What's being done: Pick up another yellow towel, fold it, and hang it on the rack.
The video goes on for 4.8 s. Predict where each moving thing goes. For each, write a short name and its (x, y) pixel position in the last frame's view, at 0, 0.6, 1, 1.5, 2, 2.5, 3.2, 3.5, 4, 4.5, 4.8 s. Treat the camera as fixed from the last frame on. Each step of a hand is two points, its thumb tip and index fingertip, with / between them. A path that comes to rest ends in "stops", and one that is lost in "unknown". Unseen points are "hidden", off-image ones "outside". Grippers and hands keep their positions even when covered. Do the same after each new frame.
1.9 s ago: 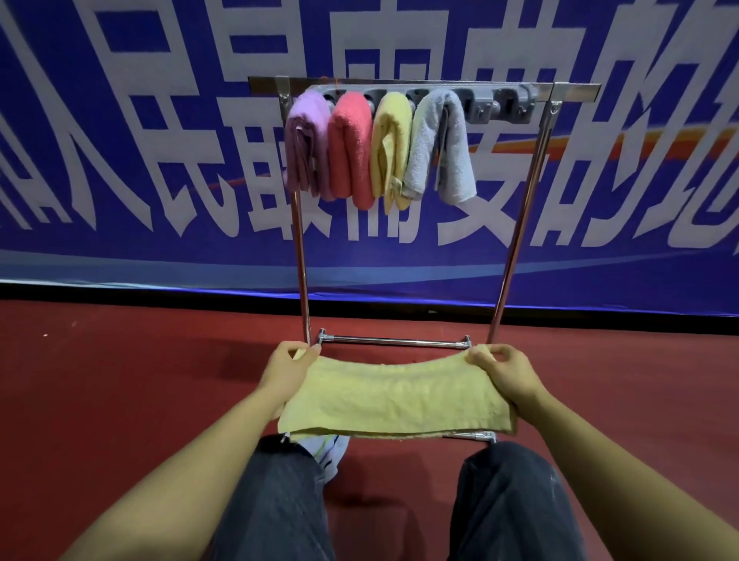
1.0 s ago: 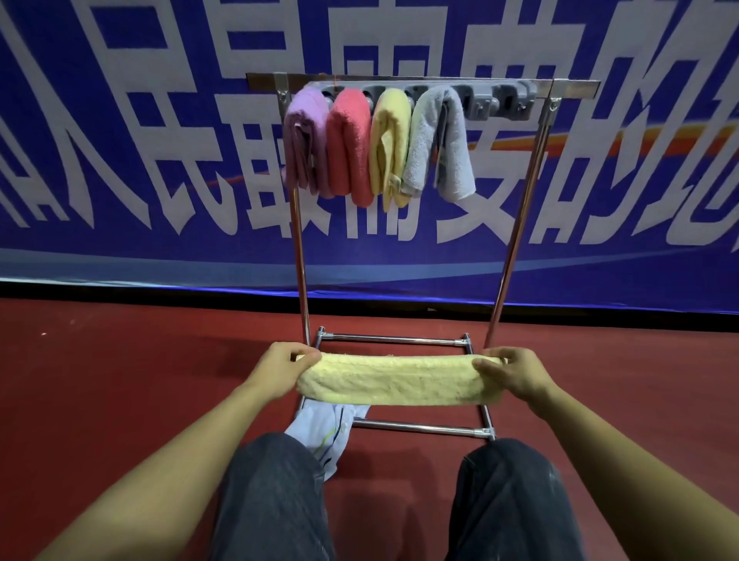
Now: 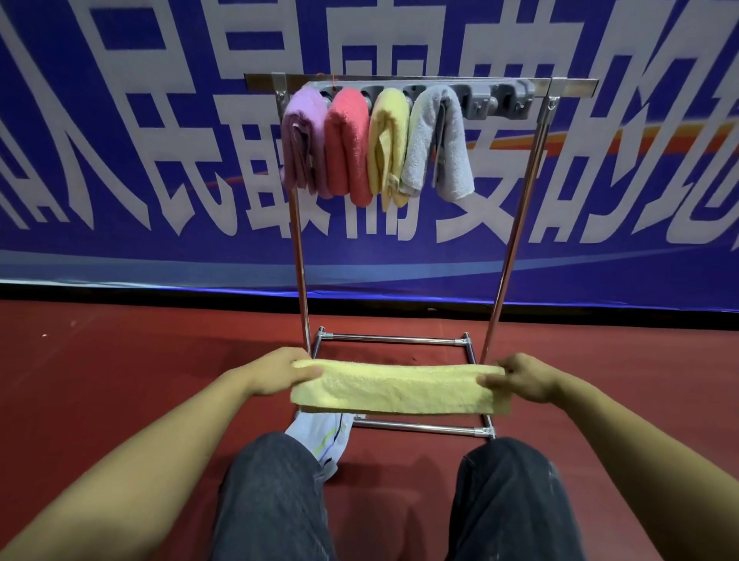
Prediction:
yellow towel: (400, 389) (396, 370) (408, 351) (376, 352) (390, 362) (394, 348) (386, 343) (391, 344) (392, 332) (390, 320) (397, 319)
left hand: (323, 369)/(308, 379) (324, 314)/(320, 321) (412, 284)/(400, 281) (418, 332)/(414, 318) (368, 262)/(388, 302) (359, 279)/(391, 308) (382, 284)/(389, 303) (389, 275)/(393, 300) (394, 273)/(387, 302) (376, 262)/(375, 293) (383, 262)/(385, 293)
right hand: (477, 377)/(494, 387) (469, 376)/(474, 384) (455, 419)/(462, 421) (406, 310)/(374, 340) (392, 332)/(379, 312) (398, 318)/(390, 284) (381, 322)/(384, 269) (386, 321)/(398, 268) (389, 304)/(409, 260) (401, 283)/(405, 309) (408, 282)/(395, 293)

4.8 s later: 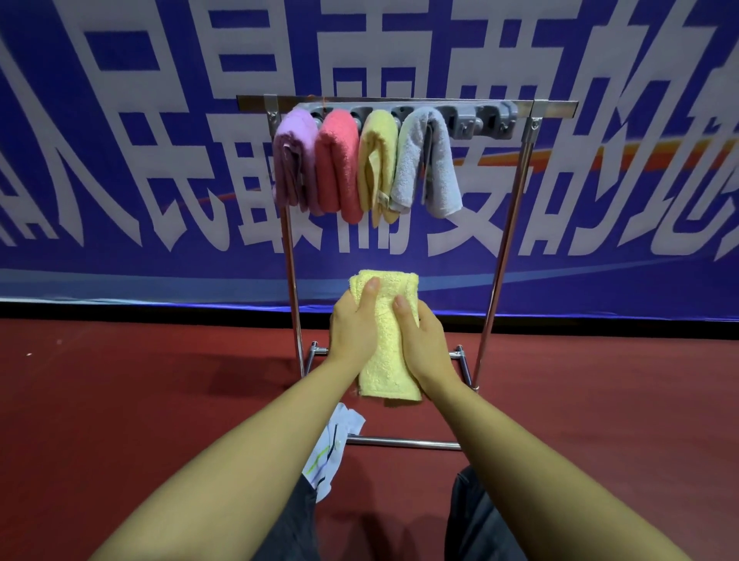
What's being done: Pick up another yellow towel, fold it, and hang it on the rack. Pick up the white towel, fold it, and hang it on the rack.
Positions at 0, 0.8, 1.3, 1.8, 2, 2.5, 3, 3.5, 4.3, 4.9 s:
yellow towel: (388, 335) (469, 228) (489, 168) (496, 121) (486, 146) (474, 163) (466, 166) stops
white striped towel: (330, 445) (330, 445) (330, 445) (330, 445) (330, 445) (330, 445) (330, 445) (330, 445) (330, 445) (315, 453)
left hand: (373, 279)/(376, 309) (466, 208)/(471, 230) (474, 160)/(472, 179) (450, 103)/(458, 121) (444, 131)/(446, 144) (461, 171)/(473, 178) (429, 208)/(420, 195) (312, 361)/(307, 339) (297, 427)/(292, 421) (301, 435)/(282, 453)
right hand: (398, 299)/(386, 309) (482, 204)/(460, 208) (504, 150)/(491, 155) (515, 104)/(509, 105) (504, 125)/(495, 132) (492, 164)/(483, 164) (473, 205)/(476, 182) (350, 362)/(353, 340) (332, 429)/(341, 419) (327, 429)/(334, 433)

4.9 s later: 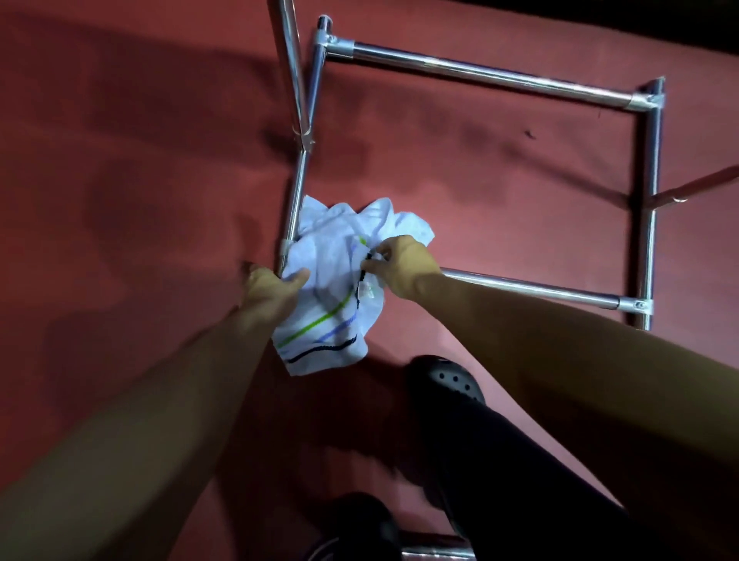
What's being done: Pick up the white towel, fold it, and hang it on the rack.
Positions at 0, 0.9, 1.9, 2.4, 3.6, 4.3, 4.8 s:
white striped towel: (337, 283) outside hidden hidden (683, 522) outside outside

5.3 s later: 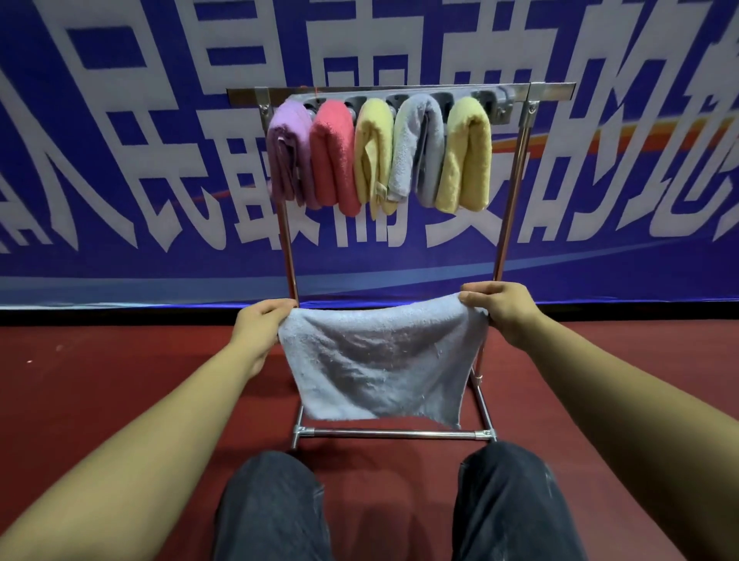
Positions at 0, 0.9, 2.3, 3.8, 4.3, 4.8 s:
white striped towel: (385, 361) (381, 336) (384, 333) (383, 401) (376, 398) (383, 368)
left hand: (291, 305)/(296, 302) (288, 279)/(289, 275) (293, 272)/(286, 284) (379, 332)/(379, 345) (326, 337)/(329, 342) (299, 319)/(297, 325)
right hand: (459, 297)/(462, 291) (472, 272)/(479, 263) (479, 268)/(482, 278) (380, 343)/(387, 342) (444, 331)/(439, 329) (469, 313)/(462, 317)

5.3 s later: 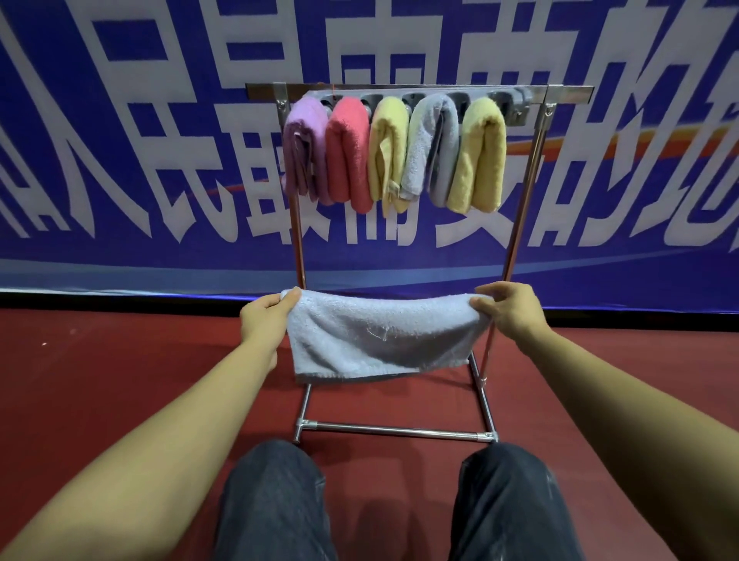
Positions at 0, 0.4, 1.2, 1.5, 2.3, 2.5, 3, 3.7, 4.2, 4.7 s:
white striped towel: (386, 337) (392, 355) (398, 367) (403, 374) (391, 347) (387, 351) (384, 346) (390, 379) (400, 383) (400, 405)
left hand: (300, 290)/(296, 297) (304, 293)/(302, 307) (325, 338)/(315, 331) (327, 353)/(313, 347) (308, 305)/(299, 320) (297, 310)/(296, 309) (300, 300)/(305, 323) (315, 385)/(301, 387) (327, 389)/(324, 391) (331, 407)/(311, 416)
right hand: (472, 299)/(478, 293) (477, 309)/(477, 321) (461, 350)/(487, 351) (465, 360)/(491, 362) (480, 317)/(479, 329) (477, 319)/(464, 326) (470, 322)/(465, 316) (457, 338)/(458, 329) (463, 346)/(463, 336) (465, 369)/(466, 357)

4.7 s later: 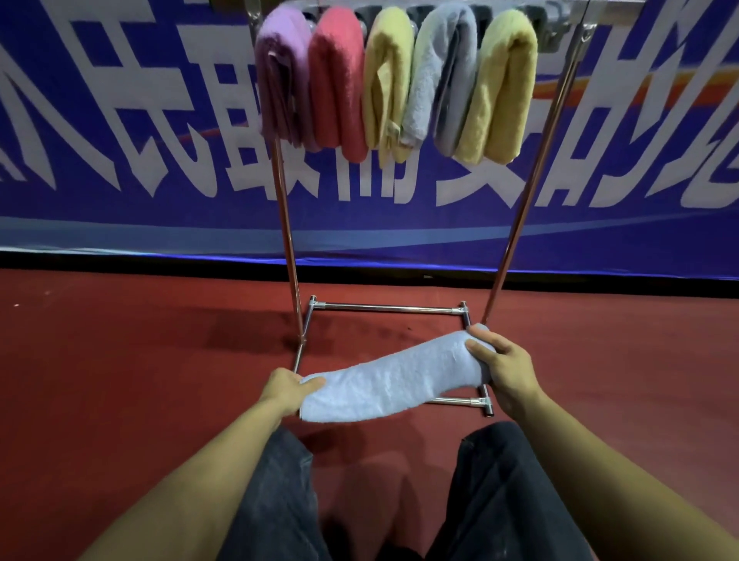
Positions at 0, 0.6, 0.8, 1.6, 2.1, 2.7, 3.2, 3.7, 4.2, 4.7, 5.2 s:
white striped towel: (395, 381) (383, 371) (382, 373) (386, 343) (391, 350) (389, 348) (392, 351) (392, 346) (401, 347) (407, 373) (418, 375)
left hand: (321, 381)/(298, 392) (312, 357)/(308, 343) (310, 355)/(309, 343) (308, 330)/(301, 315) (311, 343)/(305, 328) (304, 340)/(298, 334) (302, 320)/(297, 325) (298, 317)/(292, 323) (314, 326)/(305, 332) (331, 375)/(324, 372) (390, 390)/(388, 349)
right hand: (468, 344)/(470, 330) (455, 359)/(457, 352) (454, 365)/(457, 355) (460, 342)/(466, 327) (472, 347)/(481, 342) (472, 348)/(479, 347) (475, 328)/(478, 333) (478, 324)/(478, 329) (488, 310)/(484, 314) (449, 316)/(451, 322) (406, 340)/(420, 341)

